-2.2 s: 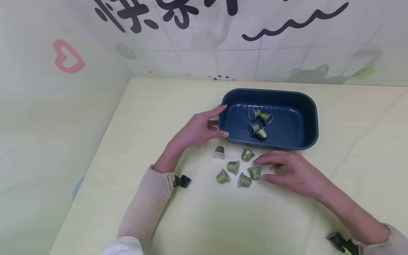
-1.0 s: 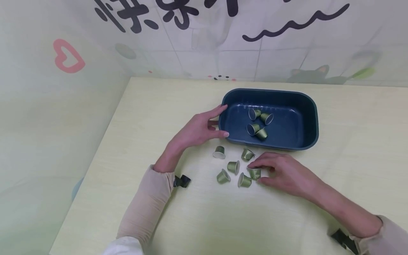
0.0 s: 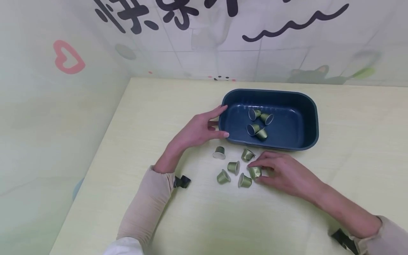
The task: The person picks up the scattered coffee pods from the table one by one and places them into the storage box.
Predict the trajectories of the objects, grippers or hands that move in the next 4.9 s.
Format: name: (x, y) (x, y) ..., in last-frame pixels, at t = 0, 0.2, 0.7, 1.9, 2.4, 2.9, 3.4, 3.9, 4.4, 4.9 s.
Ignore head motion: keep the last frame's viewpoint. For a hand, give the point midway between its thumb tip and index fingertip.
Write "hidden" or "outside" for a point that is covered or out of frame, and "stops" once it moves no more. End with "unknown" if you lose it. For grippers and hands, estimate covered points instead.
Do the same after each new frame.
green coffee pod: (255, 172) (254, 172) (258, 169) (273, 149) (278, 141) (282, 132) (282, 126) (281, 126) (276, 126) (272, 125)
right hand: (247, 174) (246, 174) (250, 172) (264, 153) (269, 144) (273, 135) (273, 129) (272, 129) (267, 129) (264, 128)

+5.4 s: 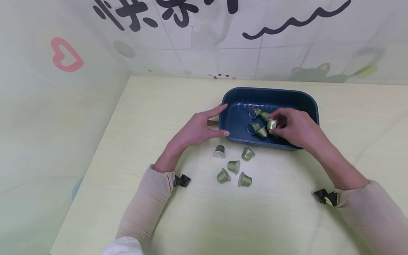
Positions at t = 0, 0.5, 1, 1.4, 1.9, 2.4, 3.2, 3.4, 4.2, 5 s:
left hand: (222, 118) (222, 119) (222, 118) (222, 119) (222, 118) (218, 121) (213, 133) (213, 135) (213, 148) (214, 153)
right hand: (264, 127) (264, 127) (264, 126) (264, 124) (264, 120) (279, 116) (302, 113) (306, 113) (312, 119) (310, 123)

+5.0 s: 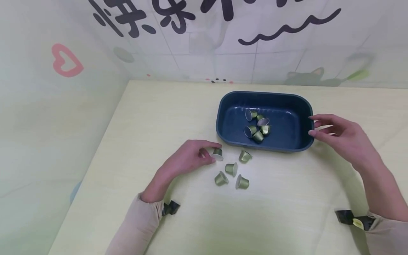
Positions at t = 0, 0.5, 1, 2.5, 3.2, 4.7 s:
green coffee pod: (217, 154) (217, 154) (218, 155) (220, 156) (224, 159) (230, 138)
left hand: (212, 155) (213, 155) (214, 155) (215, 158) (219, 160) (225, 139)

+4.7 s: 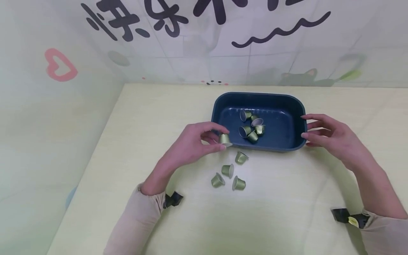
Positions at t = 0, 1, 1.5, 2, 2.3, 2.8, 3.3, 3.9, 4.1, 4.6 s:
green coffee pod: (225, 140) (230, 128) (235, 124) (240, 120) (243, 117) (246, 118) (247, 120) (248, 123) stops
left hand: (221, 141) (224, 129) (230, 124) (235, 120) (238, 117) (242, 117) (242, 119) (244, 121) (245, 122) (244, 124)

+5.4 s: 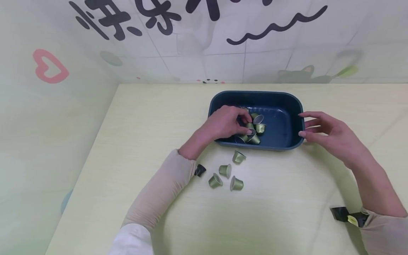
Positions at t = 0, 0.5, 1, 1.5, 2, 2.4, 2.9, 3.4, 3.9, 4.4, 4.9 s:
left hand: (245, 129) (244, 127) (245, 122) (248, 127) (244, 129) (237, 143) (234, 154) (233, 153) (233, 158) (234, 164) (236, 165)

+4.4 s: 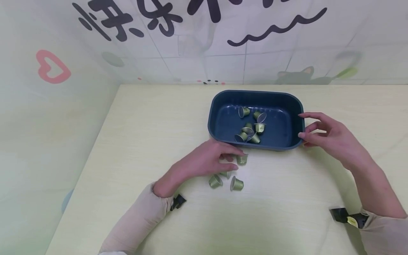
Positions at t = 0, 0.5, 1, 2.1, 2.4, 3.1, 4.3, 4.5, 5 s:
green coffee pod: (242, 159) (242, 161) (241, 165) (245, 165) (245, 165) (249, 168) (243, 148) (239, 140) (234, 131)
left hand: (235, 164) (236, 165) (236, 168) (241, 168) (242, 169) (245, 171) (239, 152) (236, 144) (231, 135)

